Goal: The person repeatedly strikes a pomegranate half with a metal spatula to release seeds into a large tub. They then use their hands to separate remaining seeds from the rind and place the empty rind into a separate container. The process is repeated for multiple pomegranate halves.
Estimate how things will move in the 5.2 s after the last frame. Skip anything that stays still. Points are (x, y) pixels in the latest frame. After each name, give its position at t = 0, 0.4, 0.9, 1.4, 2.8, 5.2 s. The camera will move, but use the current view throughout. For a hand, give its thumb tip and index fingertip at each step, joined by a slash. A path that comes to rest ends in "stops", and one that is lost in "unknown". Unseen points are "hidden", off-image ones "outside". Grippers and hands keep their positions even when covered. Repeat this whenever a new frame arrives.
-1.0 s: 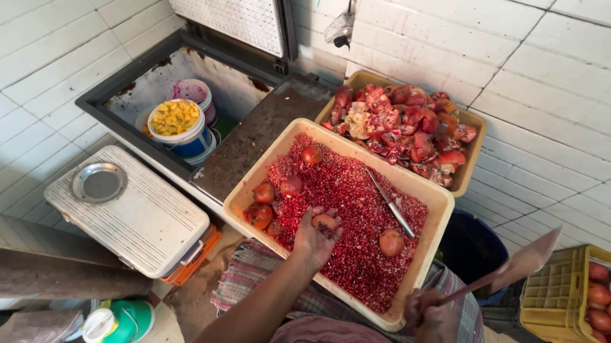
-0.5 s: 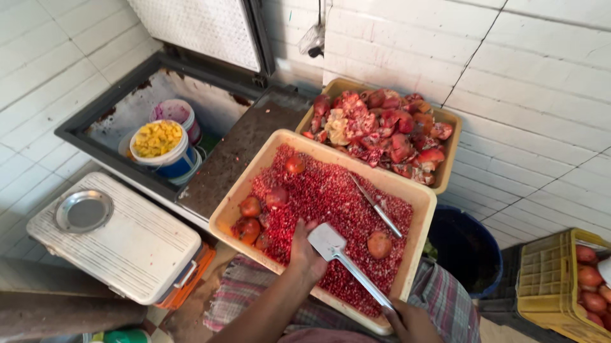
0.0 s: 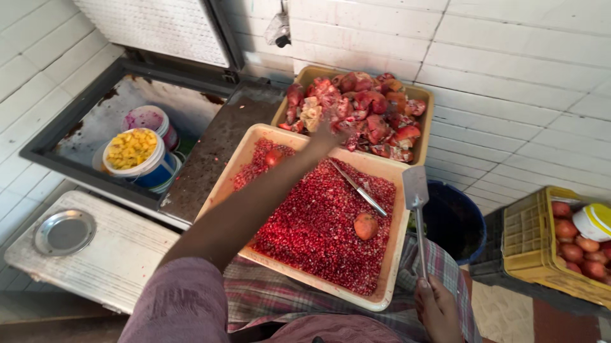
metal spatula: (419, 219) (418, 221) (374, 222) (347, 241) (323, 207) hidden
pomegranate half: (366, 226) (345, 225) (312, 223) (296, 226) (345, 254) (299, 217)
left hand: (353, 142)/(337, 118) (371, 234)/(376, 215) (301, 243)/(305, 203) (285, 248)/(288, 200) (331, 249)/(346, 242) (275, 208)/(296, 202)
right hand: (422, 281)/(420, 296) (426, 283)/(424, 299) (396, 277)/(393, 279) (381, 285)/(383, 286) (340, 275)/(349, 242) unknown

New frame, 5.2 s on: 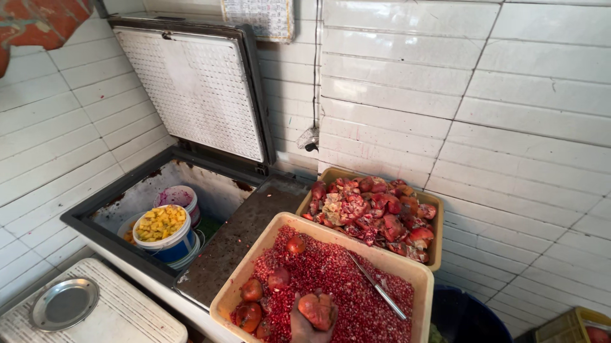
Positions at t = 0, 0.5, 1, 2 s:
metal spatula: hidden hidden (447, 329) (408, 311)

